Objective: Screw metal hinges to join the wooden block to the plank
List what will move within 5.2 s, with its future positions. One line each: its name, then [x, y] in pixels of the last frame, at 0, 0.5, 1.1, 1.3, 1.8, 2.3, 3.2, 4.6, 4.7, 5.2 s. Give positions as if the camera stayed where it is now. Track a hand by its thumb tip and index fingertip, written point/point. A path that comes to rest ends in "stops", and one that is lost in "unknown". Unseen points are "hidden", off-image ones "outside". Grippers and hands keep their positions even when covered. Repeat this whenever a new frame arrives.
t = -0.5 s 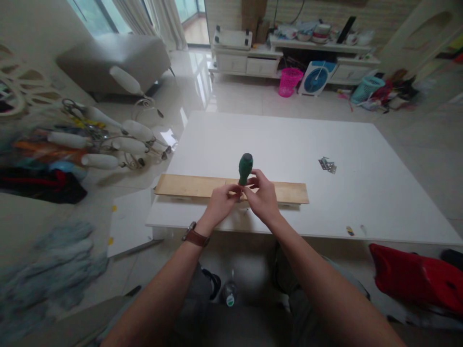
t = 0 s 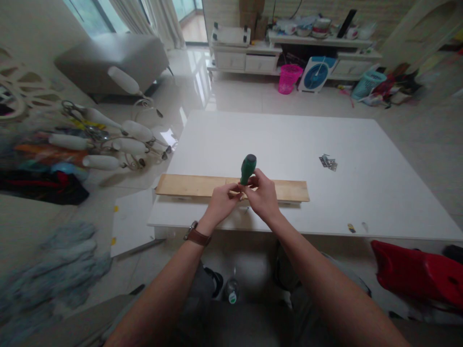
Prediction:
green-handled screwdriver: [247, 173] [245, 175] [259, 168] [262, 165] [256, 175] [236, 190] [234, 189] [235, 190] [235, 189] [247, 187]
left hand: [240, 194]/[246, 192] [239, 194]/[245, 192] [239, 197]/[244, 197] [240, 196]/[243, 199] [239, 201]/[240, 195] [223, 199]/[231, 194] [224, 197]/[231, 190] [224, 198]/[232, 192] [224, 197]/[233, 191] [226, 198]/[234, 196]
right hand: [242, 186]/[243, 178] [240, 187]/[242, 178] [250, 178]/[251, 172] [253, 178]/[254, 174] [249, 183]/[254, 186] [237, 193]/[240, 196] [241, 195]/[240, 194] [240, 195]/[241, 195] [242, 195]/[239, 195] [250, 192]/[246, 192]

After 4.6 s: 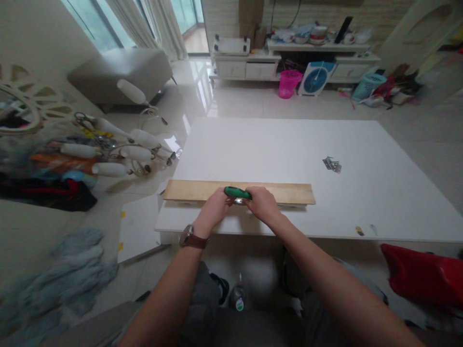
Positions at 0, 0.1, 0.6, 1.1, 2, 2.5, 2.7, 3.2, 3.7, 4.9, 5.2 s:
green-handled screwdriver: [239, 194] [240, 193] [252, 191] [265, 221] [261, 183] [253, 168] [244, 170] [243, 174] [241, 173] [239, 179] [248, 179]
left hand: [229, 202]/[237, 196] [229, 202]/[238, 195] [231, 202]/[239, 200] [229, 203]/[239, 199] [224, 205]/[238, 194] [227, 193]/[233, 194] [228, 190]/[233, 190] [228, 200]/[234, 198] [230, 204]/[239, 201] stops
right hand: [245, 199]/[246, 199] [247, 199]/[244, 199] [255, 196]/[251, 196] [272, 219]/[267, 221] [256, 190]/[264, 186] [246, 173]/[250, 172] [240, 176]/[242, 173] [238, 183]/[242, 178] [237, 182]/[240, 177] [234, 188]/[238, 175] [231, 186]/[239, 172]

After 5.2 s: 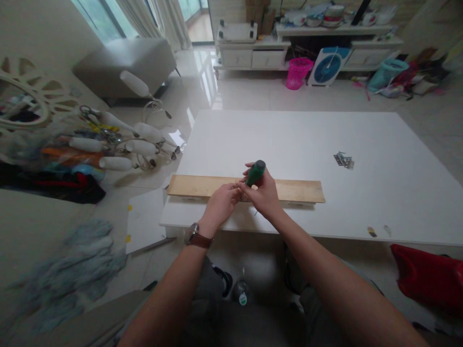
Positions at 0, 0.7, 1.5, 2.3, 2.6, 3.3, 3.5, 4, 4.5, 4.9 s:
green-handled screwdriver: [254, 175] [250, 179] [240, 179] [243, 177] [245, 176] [242, 174] [246, 176] [241, 175] stops
right hand: [236, 182]/[244, 168] [240, 189]/[241, 169] [240, 191]/[237, 172] [242, 188]/[238, 174] [240, 189]/[240, 180] [239, 188]/[240, 176] [240, 189]/[242, 178] [239, 189]/[238, 173] [240, 190]/[245, 162] [240, 189]/[242, 164]

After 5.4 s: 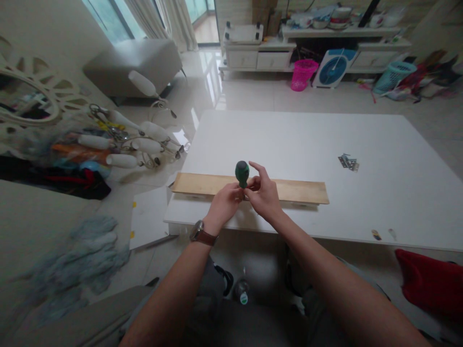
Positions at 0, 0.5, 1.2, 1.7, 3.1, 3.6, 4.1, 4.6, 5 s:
right hand: [245, 190]/[247, 164] [242, 189]/[244, 173] [242, 189]/[240, 174] [245, 189]/[242, 169] [245, 185]/[246, 178] [243, 185]/[248, 179] [246, 184]/[244, 174] [245, 183]/[250, 167] [245, 184]/[251, 167]

